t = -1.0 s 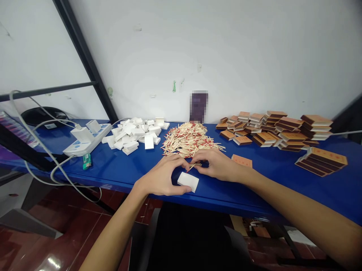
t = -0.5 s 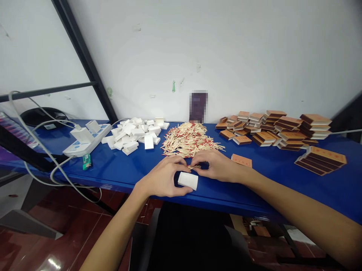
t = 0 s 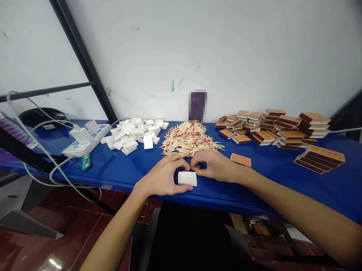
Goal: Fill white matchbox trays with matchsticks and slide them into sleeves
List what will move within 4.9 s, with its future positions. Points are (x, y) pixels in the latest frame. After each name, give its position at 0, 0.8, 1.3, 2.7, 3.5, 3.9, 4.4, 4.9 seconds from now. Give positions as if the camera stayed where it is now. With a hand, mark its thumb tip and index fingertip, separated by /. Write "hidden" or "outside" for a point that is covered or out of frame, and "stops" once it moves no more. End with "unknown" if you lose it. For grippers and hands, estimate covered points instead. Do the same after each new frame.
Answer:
small bunch of red-tipped matchsticks: (192, 168) (190, 175) (188, 180) (188, 181) hidden hidden hidden hidden
small bunch of red-tipped matchsticks: hidden hidden hidden (194, 164) (187, 178) hidden hidden hidden
left hand: (192, 190)/(190, 172) (193, 188)/(185, 174) (196, 191)/(184, 177) (194, 191)/(185, 176) (196, 191)/(185, 177) (196, 191)/(187, 176) (194, 190)/(190, 179) (195, 187)/(191, 174)
right hand: (193, 168)/(192, 172) (195, 176)/(195, 179) (190, 175)/(190, 178) (202, 167)/(201, 167) (190, 181)/(193, 182) (196, 162)/(196, 166) (203, 159)/(202, 161) (205, 164)/(205, 166)

